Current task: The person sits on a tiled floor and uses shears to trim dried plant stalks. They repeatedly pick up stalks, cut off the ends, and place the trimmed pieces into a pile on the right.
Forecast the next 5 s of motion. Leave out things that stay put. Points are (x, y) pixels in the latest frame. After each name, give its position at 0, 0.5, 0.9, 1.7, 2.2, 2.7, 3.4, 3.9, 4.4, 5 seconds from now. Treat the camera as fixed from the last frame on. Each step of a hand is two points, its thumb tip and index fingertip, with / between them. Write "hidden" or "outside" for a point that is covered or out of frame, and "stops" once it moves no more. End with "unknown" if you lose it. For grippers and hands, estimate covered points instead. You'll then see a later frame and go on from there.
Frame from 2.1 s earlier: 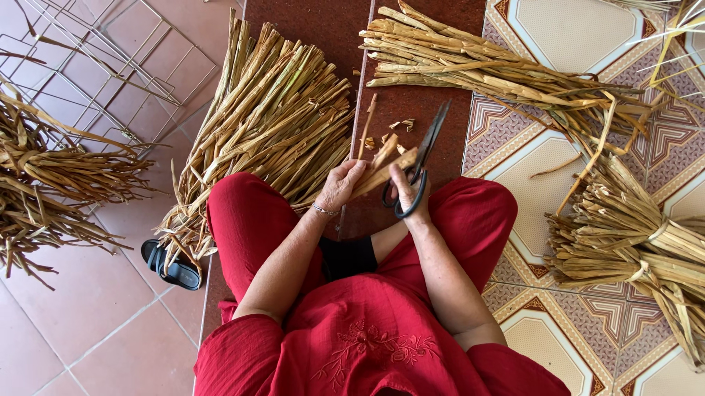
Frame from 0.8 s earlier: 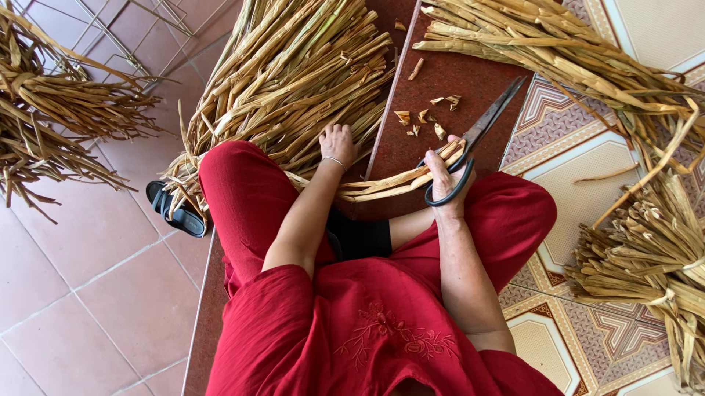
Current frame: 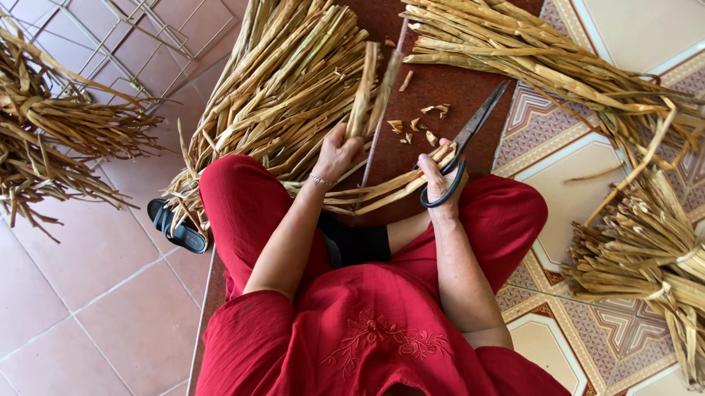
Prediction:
black-handled metal shears: (458, 146) (452, 137) (468, 136) (432, 154) (444, 153) (425, 161) (426, 161) (421, 163) (420, 163) (412, 166)
bunch of dried stalks: (358, 199) (369, 196) (372, 182) (359, 162) (359, 161) (363, 163) (365, 164) (363, 161) stops
left hand: (358, 141)/(359, 134) (403, 204)/(412, 192) (397, 187)/(398, 180) (382, 156)/(383, 152) (380, 155)/(382, 152) (384, 152)/(387, 153) (388, 159)/(391, 157) (376, 145)/(385, 148) (376, 145)/(385, 149) (380, 149)/(383, 138)
right hand: (424, 158)/(442, 142) (414, 157)/(437, 138) (449, 146)/(449, 135) (436, 162)/(420, 148) (449, 159)/(427, 158) (429, 175)/(417, 153) (425, 168)/(412, 165) (423, 169)/(412, 159) (421, 171)/(411, 161) (411, 178)/(404, 163)

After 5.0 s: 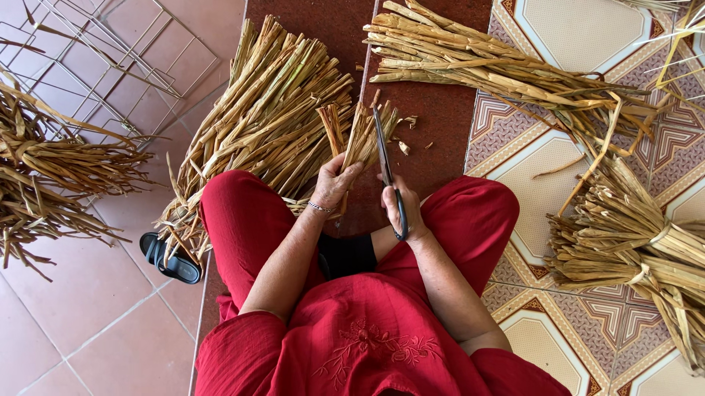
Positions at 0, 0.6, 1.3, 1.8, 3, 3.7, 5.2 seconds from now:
black-handled metal shears: (389, 176) (385, 180) (410, 170) (391, 169) (392, 158) stops
bunch of dried stalks: (342, 176) (346, 180) (346, 181) (340, 179) (335, 173) (354, 194) (535, 147)
left hand: (359, 165)/(361, 155) (361, 162)/(367, 168) (363, 167)/(368, 164) (355, 163)/(355, 155) (347, 158)/(330, 133) (374, 177)/(378, 169) (268, 181)/(263, 165)
right hand: (388, 186)/(382, 175) (382, 186)/(383, 170) (418, 175)/(397, 175) (390, 176)/(386, 167) (386, 178)/(407, 154) (391, 165)/(386, 163) (692, 160)/(666, 164)

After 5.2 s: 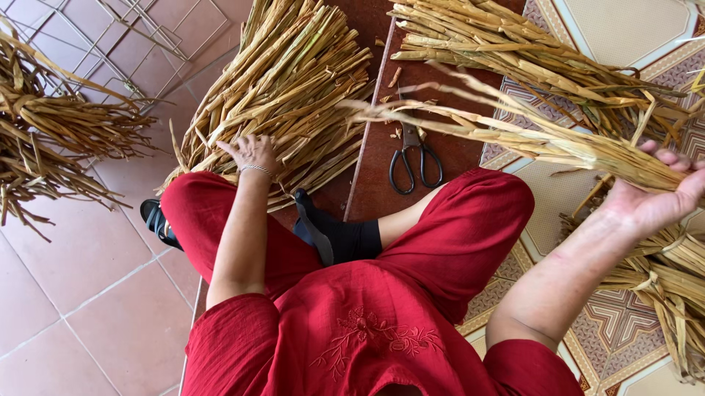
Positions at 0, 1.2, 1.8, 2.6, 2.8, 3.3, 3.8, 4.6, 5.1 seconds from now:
black-handled metal shears: (412, 141) (412, 141) (404, 136) (398, 161) (402, 163) (417, 156) (427, 156) (444, 145) (446, 152)
bunch of dried stalks: (551, 143) (322, 135) (319, 149) (322, 146) (327, 148) (332, 156) (332, 157) (319, 172) (315, 173)
left hand: (271, 156)/(266, 139) (335, 76)/(340, 86) (340, 134)/(341, 128) (345, 130)/(345, 125) (350, 135)/(353, 127) (360, 148)/(361, 138) (358, 151)/(361, 142) (337, 171)/(341, 170) (342, 173)/(347, 163)
right hand: outside/(687, 171) (337, 241)/(315, 235) (398, 172)/(412, 149) (409, 170)/(395, 155) (403, 170)/(396, 161) (407, 168)/(418, 150) (418, 166)/(415, 153) (452, 148)/(425, 145) (449, 162)/(430, 144)

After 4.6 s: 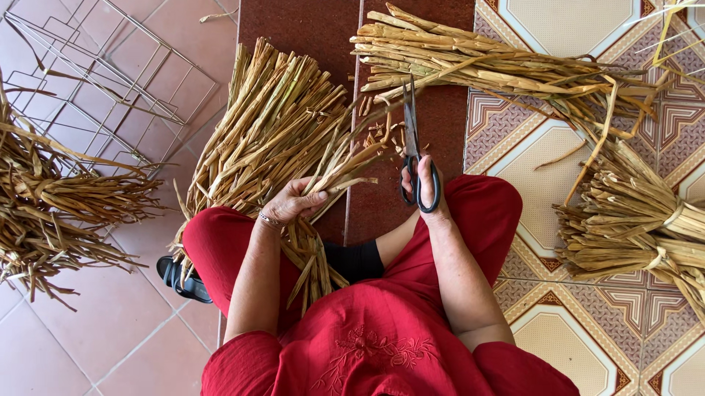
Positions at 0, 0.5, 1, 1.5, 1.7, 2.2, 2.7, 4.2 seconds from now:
black-handled metal shears: (414, 154) (414, 160) (393, 172) (420, 165) (406, 177) (394, 172) (400, 172) (383, 161)
bunch of dried stalks: (308, 198) (307, 200) (307, 200) (294, 190) (286, 188) (286, 190) (283, 192) (251, 171)
left hand: (325, 195)/(330, 193) (331, 196)/(335, 186) (333, 198)/(334, 180) (310, 178)/(316, 176) (295, 171)/(303, 171) (290, 175)/(295, 183) (287, 179)/(295, 187) (255, 146)/(263, 139)
right hand: (429, 156)/(406, 157) (426, 170)/(408, 155) (403, 182)/(389, 170) (434, 170)/(408, 163) (421, 180)/(395, 177) (411, 175)/(383, 171) (411, 173)/(387, 176) (385, 179)/(391, 152)

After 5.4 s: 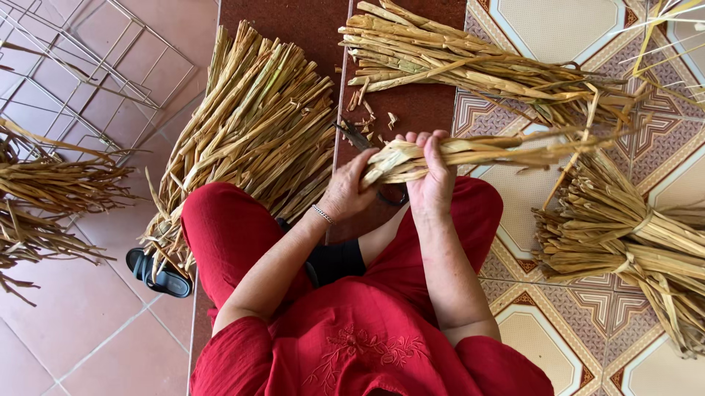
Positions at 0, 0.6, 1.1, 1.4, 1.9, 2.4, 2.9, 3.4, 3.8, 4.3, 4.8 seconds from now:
black-handled metal shears: (367, 148) (367, 148) (367, 148) (367, 148) (369, 155) (369, 152) (375, 151) (375, 152) (374, 151) (358, 179) (353, 182)
bunch of dried stalks: (468, 152) (536, 83) (487, 57) hidden hidden hidden hidden hidden hidden hidden hidden
small handful of dried stalks: hidden hidden hidden hidden (271, 158) (278, 148) (297, 160) (305, 161) (312, 158) stops
left hand: (379, 191)/(375, 143) (400, 102)/(401, 78) (396, 65)/(414, 23) (354, 68)/(340, 29) (289, 162)/(284, 135) (286, 131)/(284, 128) (306, 158)/(303, 141) (316, 150)/(318, 148) (320, 149)/(321, 147) (326, 145)/(327, 143) (330, 147)/(331, 144)
right hand: (433, 140)/(434, 135) (565, 69)/(547, 60) (522, 71)/(517, 81) (502, 88)/(501, 98) (378, 176)/(387, 162) (383, 177)/(386, 160) (386, 178)/(393, 148) (387, 175)/(396, 155) (371, 166)/(392, 149) (362, 189)/(363, 165) (358, 190)/(360, 169)

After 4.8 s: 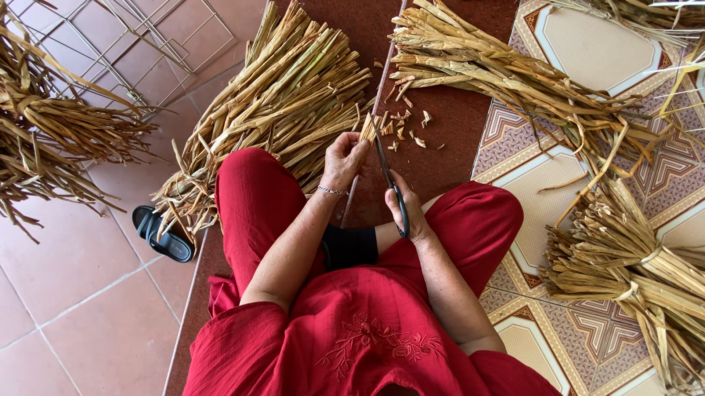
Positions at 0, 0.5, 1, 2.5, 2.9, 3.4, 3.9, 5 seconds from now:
black-handled metal shears: (389, 178) (388, 179) (400, 170) (402, 169) (399, 172) (412, 169) (409, 164) (398, 170)
small handful of dried stalks: (351, 152) (353, 157) (346, 159) (353, 167) (355, 171) (325, 147) (320, 130) (348, 161)
left hand: (367, 142)/(366, 139) (368, 144)/(371, 143) (361, 144)/(362, 144) (373, 159)/(376, 165) (378, 163)/(380, 164) (341, 129)/(343, 113) (340, 124)/(338, 126) (374, 152)/(371, 153)
right hand: (389, 188)/(391, 168) (385, 185)/(382, 178) (402, 178)/(388, 174) (405, 174)/(391, 167) (398, 179)/(390, 173) (416, 173)/(397, 173) (417, 171)/(395, 173) (400, 177)/(388, 166)

